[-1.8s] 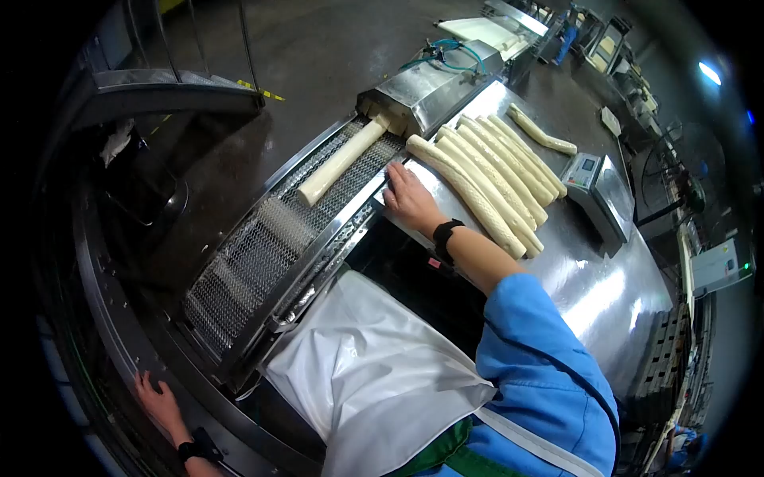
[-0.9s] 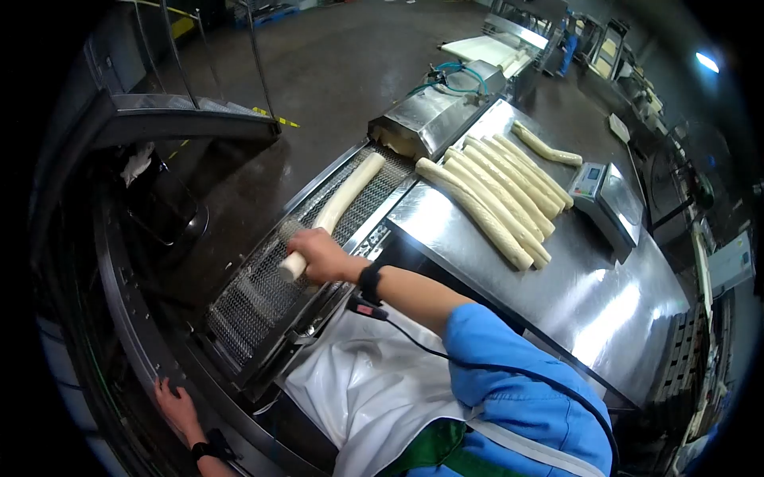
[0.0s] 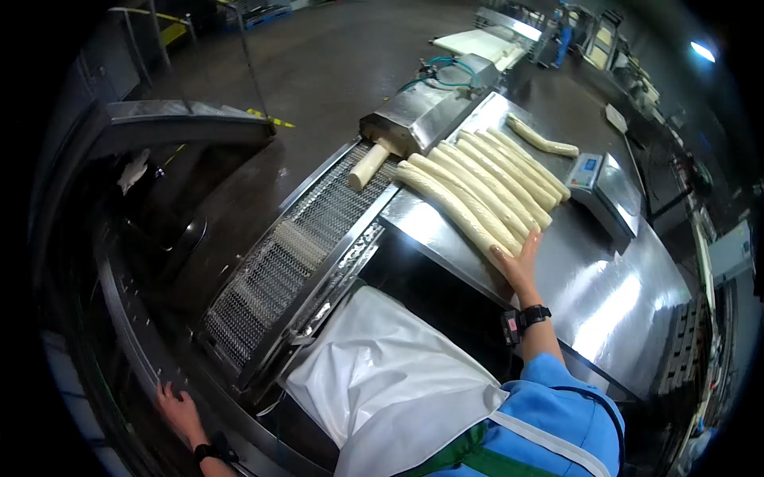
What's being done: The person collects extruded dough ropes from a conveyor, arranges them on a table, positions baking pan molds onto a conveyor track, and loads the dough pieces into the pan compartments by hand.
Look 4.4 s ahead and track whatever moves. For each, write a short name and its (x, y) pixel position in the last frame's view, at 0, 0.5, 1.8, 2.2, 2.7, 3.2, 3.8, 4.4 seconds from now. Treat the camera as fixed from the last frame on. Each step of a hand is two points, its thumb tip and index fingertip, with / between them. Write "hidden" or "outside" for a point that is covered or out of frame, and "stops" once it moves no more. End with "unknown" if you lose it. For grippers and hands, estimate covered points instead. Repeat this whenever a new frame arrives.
long pale dough rope: (369, 166) (369, 166) (369, 166) (293, 231) (279, 269) (275, 312) (559, 234) (596, 283)
long pale dough rope: hidden hidden hidden (476, 149) (476, 149) (476, 149) (476, 149) (323, 217)
long pale dough rope: (475, 196) hidden (488, 181) (492, 198) (494, 198) (481, 196) stops
left hand: (178, 397)/(167, 387) (180, 395)/(169, 387) (204, 339)/(192, 322) (284, 271)/(271, 252) (281, 311)/(264, 292) (284, 332)/(288, 331) (446, 325)/(446, 283) (276, 276)/(260, 252)
right hand: (492, 246)/(533, 229) (505, 213)/(504, 190) (508, 217)/(505, 201) (517, 218)/(513, 219) (516, 223)/(512, 215) (438, 287)/(426, 274) (576, 236)/(566, 213) (581, 278)/(601, 283)

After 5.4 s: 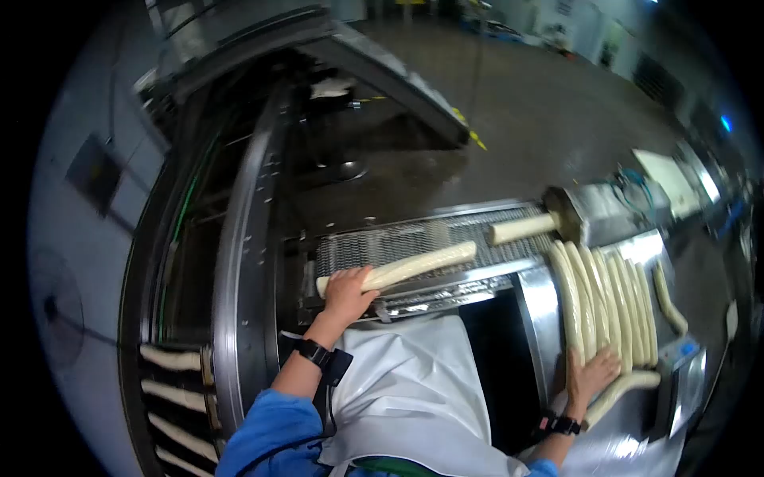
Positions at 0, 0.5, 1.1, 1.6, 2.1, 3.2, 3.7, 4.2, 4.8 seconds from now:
long pale dough rope: (400, 270) (353, 280) (555, 349) (623, 385) (622, 406) stops
long pale dough rope: (523, 228) (523, 228) (523, 228) (523, 228) (411, 236) (409, 301) (628, 354) (648, 384) (648, 384)
long pale dough rope: hidden hidden hidden (516, 253) (516, 253) (516, 253) (516, 253) (516, 253) (428, 254)
left hand: (375, 291)/(368, 267) (327, 304)/(319, 288) (479, 408)/(496, 378) (461, 333)/(477, 310) (376, 264)/(373, 240) (409, 357)/(414, 334) (458, 393)/(489, 365) (431, 319)/(441, 294) (380, 275)/(377, 251)
right hand: (573, 355)/(613, 347) (573, 350)/(605, 325) (531, 319)/(513, 295) (602, 385)/(625, 387) (576, 355)/(609, 354) (465, 347)/(457, 329) (621, 367)/(623, 353) (593, 374)/(620, 370) (573, 352)/(605, 345)

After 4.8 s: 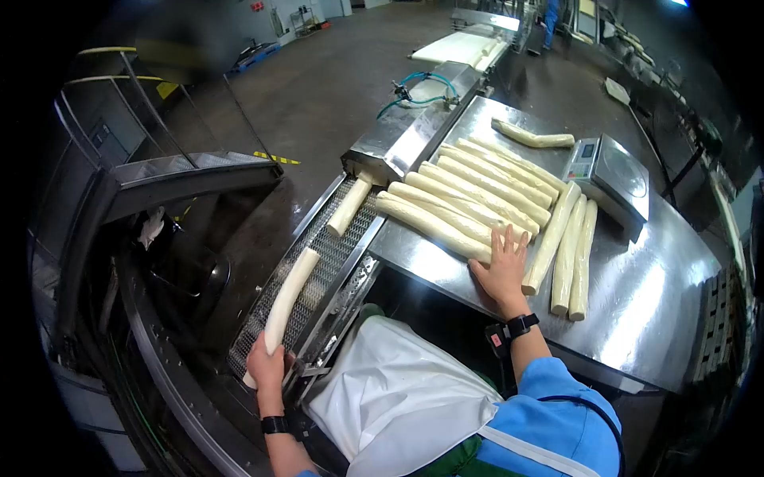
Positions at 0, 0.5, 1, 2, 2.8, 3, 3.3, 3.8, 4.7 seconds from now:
long pale dough rope: (282, 310) (278, 343) (328, 354) (560, 234) stops
long pale dough rope: (349, 206) (349, 206) (349, 206) (349, 206) (277, 349) (271, 359) (263, 368) (344, 327) (544, 260)
long pale dough rope: hidden hidden hidden (355, 202) (355, 202) (355, 202) (355, 202) (355, 202) (298, 285)
left hand: (281, 348)/(263, 333) (273, 392)/(253, 384) (352, 391)/(346, 366) (305, 334)/(288, 311) (285, 361)/(268, 350) (277, 382)/(258, 373) (274, 402)/(256, 396) (365, 386)/(357, 355) (276, 345)/(257, 332)
right hand: (474, 261)/(497, 229) (478, 270)/(489, 241) (355, 336)/(340, 347) (509, 252)/(528, 224) (465, 264)/(470, 219) (472, 263)/(476, 217) (479, 266)/(483, 220) (377, 342)/(353, 304) (472, 285)/(485, 244)

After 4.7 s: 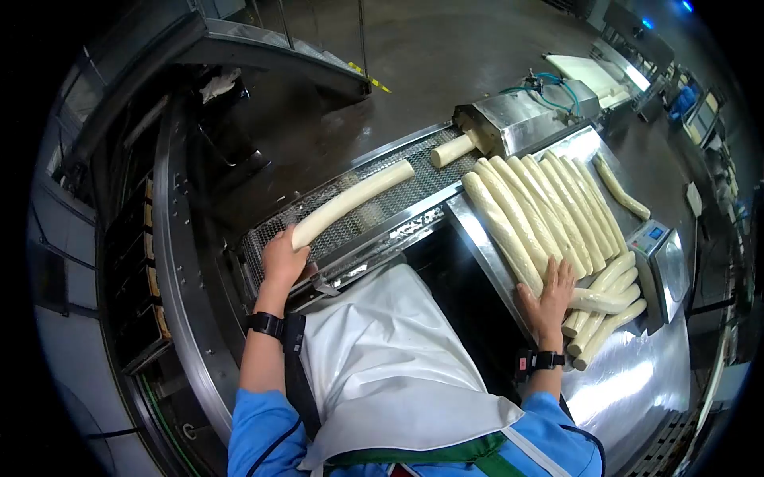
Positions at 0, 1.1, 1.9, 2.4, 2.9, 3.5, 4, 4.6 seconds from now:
long pale dough rope: (349, 200) (338, 275) (604, 283) stops
long pale dough rope: (454, 149) (454, 149) (454, 149) (352, 202) (319, 221) (299, 256) (143, 234) (123, 286)
long pale dough rope: hidden hidden hidden (433, 156) (433, 156) (433, 156) (433, 156) (379, 188)
left hand: (306, 248)/(293, 226) (345, 305)/(348, 297) (385, 286)/(391, 258) (321, 243)/(319, 214) (303, 256)/(292, 233) (274, 305)/(261, 291) (118, 232)/(131, 221) (310, 238)/(295, 218)
right hand: (522, 287)/(553, 258) (414, 300)/(410, 272) (597, 280)/(617, 279) (600, 319)/(610, 313) (526, 280)/(555, 254) (520, 292)/(541, 247) (514, 284)/(536, 245) (517, 287)/(523, 244)

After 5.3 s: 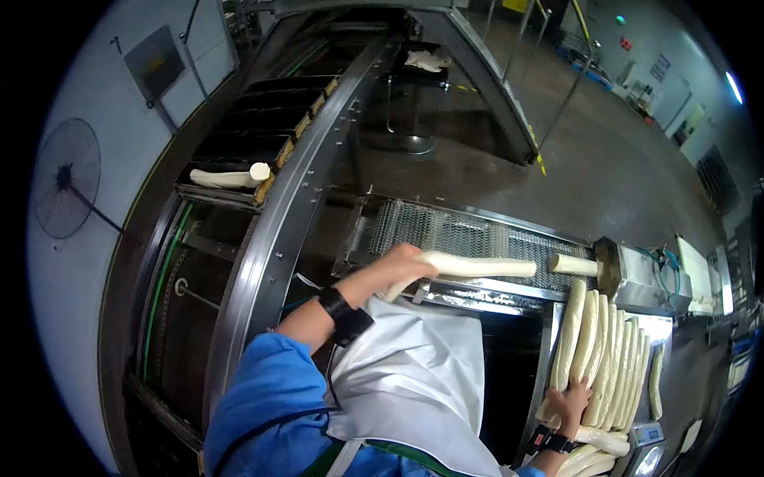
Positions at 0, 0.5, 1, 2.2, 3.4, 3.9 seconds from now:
long pale dough rope: (569, 334) (571, 330) (528, 307) (173, 271) (150, 332) (150, 332)
long pale dough rope: (229, 178) (229, 178) (192, 247) (159, 340) stops
long pale dough rope: (460, 266) (243, 145) (203, 213) stops
long pale dough rope: (574, 266) (574, 266) (574, 266) (482, 258) (603, 338) (600, 347)
long pale dough rope: hidden hidden hidden (567, 277) (567, 277) (522, 240)
long pale dough rope: (586, 339) (587, 335) (537, 298) (202, 229) (202, 229) (133, 313)
long pale dough rope: (599, 345) (600, 340) (542, 285) (208, 196) (175, 252) (167, 296)
left hand: (430, 272)/(426, 267) (232, 151)/(236, 149) (175, 226)/(166, 237) (199, 246)/(190, 242) (214, 243)/(200, 234) (157, 305)/(140, 301)
right hand: (549, 394)/(570, 372) (552, 392)/(570, 376) (557, 290)/(543, 284) (435, 262)/(446, 251) (584, 291)/(578, 289) (495, 245)/(494, 221)

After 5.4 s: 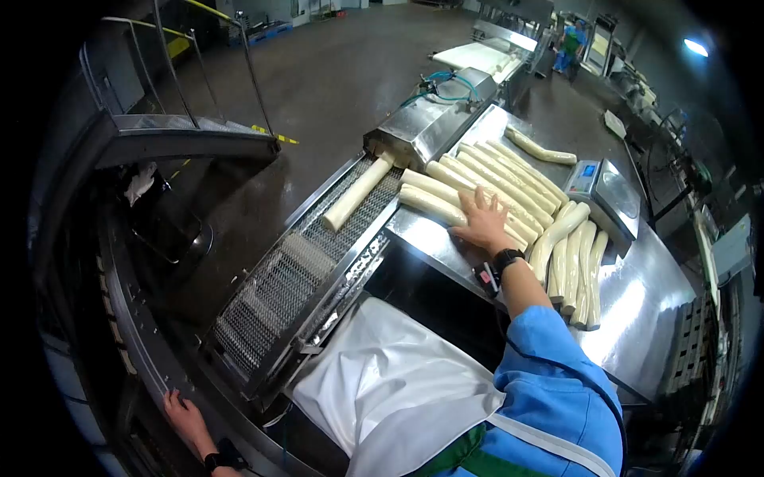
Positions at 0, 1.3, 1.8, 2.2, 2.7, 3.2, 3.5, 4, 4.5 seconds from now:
long pale dough rope: (444, 211) (456, 229) stops
long pale dough rope: (358, 192) (358, 192) (350, 245) (339, 288) (312, 313) (405, 314) (526, 231) (584, 253) (584, 253)
long pale dough rope: hidden (493, 165) (493, 165) (493, 165) (493, 165) (493, 165) (493, 165) (333, 233) (273, 282)
left hand: (181, 401)/(174, 392) (192, 385)/(181, 383) (273, 307)/(257, 290) (295, 321)/(278, 302) (268, 367)/(246, 359) (386, 354)/(374, 331) (428, 359)/(432, 312) (278, 290)/(262, 268) (285, 322)/(266, 309)
right hand: (452, 232)/(462, 193) (480, 222)/(479, 200) (491, 270)/(511, 237) (484, 255)/(513, 237) (496, 261)/(510, 244) (370, 288)/(348, 305) (526, 237)/(511, 204) (525, 249)/(545, 228) (495, 259)/(504, 214)

